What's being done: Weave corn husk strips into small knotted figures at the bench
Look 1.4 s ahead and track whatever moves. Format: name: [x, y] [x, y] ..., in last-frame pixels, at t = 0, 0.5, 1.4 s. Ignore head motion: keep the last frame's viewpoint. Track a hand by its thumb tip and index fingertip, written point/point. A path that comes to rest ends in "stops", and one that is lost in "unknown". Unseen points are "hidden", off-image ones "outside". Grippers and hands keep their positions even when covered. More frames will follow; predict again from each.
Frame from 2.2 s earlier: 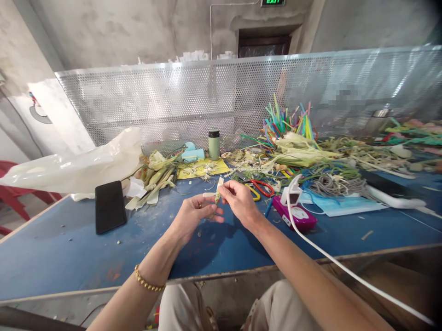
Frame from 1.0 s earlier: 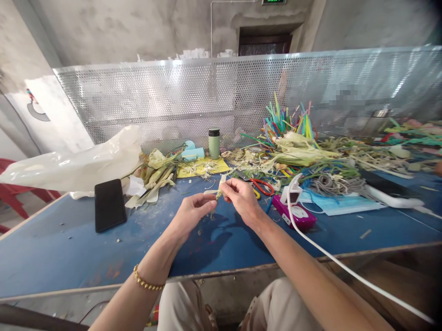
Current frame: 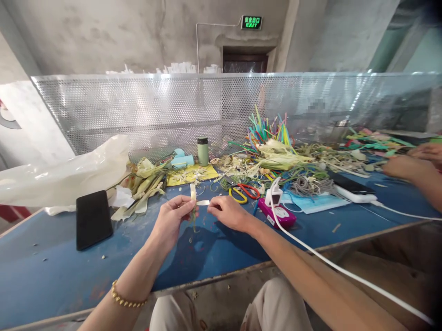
small knotted corn husk figure: [194, 203] [178, 186] [185, 183]
left hand: [198, 201]/[196, 205] [187, 183]/[182, 189] [191, 182]/[187, 185]
right hand: [211, 207]/[212, 213] [218, 183]/[215, 185] [213, 196]/[215, 198]

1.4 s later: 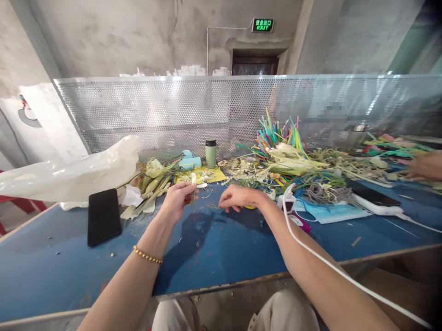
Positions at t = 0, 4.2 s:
small knotted corn husk figure: [194, 186] [211, 207]
left hand: [200, 185]/[196, 187] [206, 205]/[207, 205]
right hand: [222, 200]/[224, 202] [246, 157]/[247, 151]

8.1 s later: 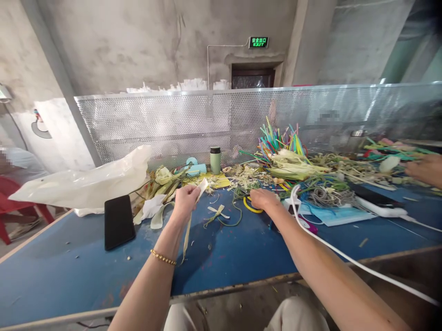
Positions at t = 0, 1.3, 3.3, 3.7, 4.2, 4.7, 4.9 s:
long tapered pale corn husk strip: [194, 204] [193, 211] [212, 205] [214, 214] [216, 204] [222, 195] [216, 195]
scissors with red and yellow handles: [254, 202] [254, 186] [253, 207] stops
left hand: [202, 188]/[200, 196] [207, 192]/[203, 198] [229, 182]/[225, 183] [229, 191]/[224, 196] [207, 194]/[207, 198] [215, 200]/[217, 202] [208, 197]/[210, 199]
right hand: [251, 201]/[249, 198] [244, 175]/[241, 183] [246, 205]/[245, 201] [223, 187]/[224, 195] [229, 184]/[231, 189] [223, 187]/[225, 192] [220, 194]/[216, 187]

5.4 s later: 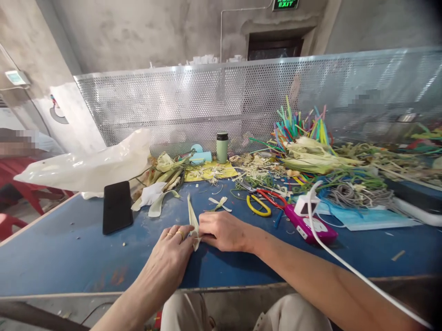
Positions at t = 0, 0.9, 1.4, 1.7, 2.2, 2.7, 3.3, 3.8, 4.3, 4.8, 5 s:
left hand: [191, 243]/[200, 242] [192, 251]/[198, 258] [190, 249]/[195, 257] [190, 251]/[192, 259] [191, 254]/[193, 261] [190, 253]/[192, 257] [190, 254]/[196, 259] [188, 249]/[192, 258] [186, 248]/[191, 259] [189, 246]/[192, 253] [190, 245]/[193, 248]
right hand: [199, 238]/[203, 238] [202, 255]/[210, 252] [206, 248]/[210, 251] [207, 249]/[208, 250] [208, 252]/[209, 253] [208, 251]/[203, 244] [203, 254]/[206, 255] [202, 247]/[208, 252] [202, 248]/[207, 255] [206, 246]/[208, 252] [208, 245]/[210, 251]

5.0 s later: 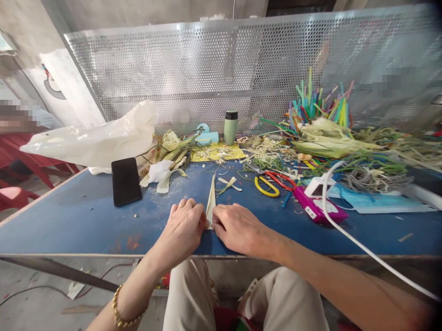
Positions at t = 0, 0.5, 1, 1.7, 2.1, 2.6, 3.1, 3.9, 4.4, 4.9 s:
left hand: [200, 221]/[202, 224] [205, 226]/[205, 237] [207, 222]/[206, 230] [202, 222]/[203, 228] [202, 218]/[206, 227] [204, 218]/[205, 229] [202, 215]/[203, 221] [208, 216]/[208, 224] [202, 210]/[206, 216] [207, 214]/[207, 221]
right hand: [217, 221]/[220, 226] [221, 227]/[218, 237] [221, 223]/[221, 229] [218, 220]/[220, 226] [218, 221]/[216, 221] [216, 220]/[217, 227] [217, 216]/[220, 221] [218, 217]/[219, 222] [219, 214]/[219, 215] [216, 215]/[218, 218]

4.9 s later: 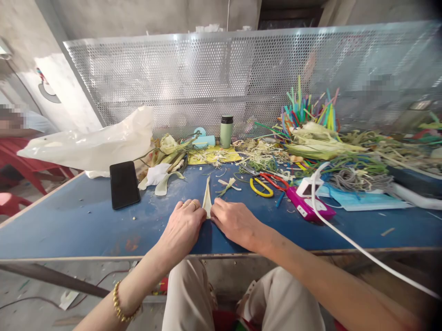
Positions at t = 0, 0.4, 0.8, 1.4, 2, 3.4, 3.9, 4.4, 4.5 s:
long tapered pale corn husk strip: [207, 200] [209, 200] [206, 201] [194, 188] [190, 188] [187, 189] [204, 189] [205, 195] [205, 195]
scissors with red and yellow handles: [264, 184] [264, 184] [264, 184] [263, 184] [267, 182] [278, 191] [244, 267] [239, 265] [239, 265]
left hand: [205, 215]/[204, 222] [206, 214]/[207, 219] [201, 209]/[202, 216] [188, 191]/[186, 193] [182, 197]/[177, 196] [182, 197]/[176, 199] [200, 199]/[193, 202] [202, 207]/[196, 215] [202, 208]/[196, 215]
right hand: [213, 216]/[215, 218] [216, 213]/[217, 217] [230, 192]/[232, 198] [262, 183]/[269, 181] [258, 181]/[263, 180] [257, 173]/[254, 184] [222, 253]/[221, 250] [222, 264]/[222, 248] [222, 264]/[222, 246]

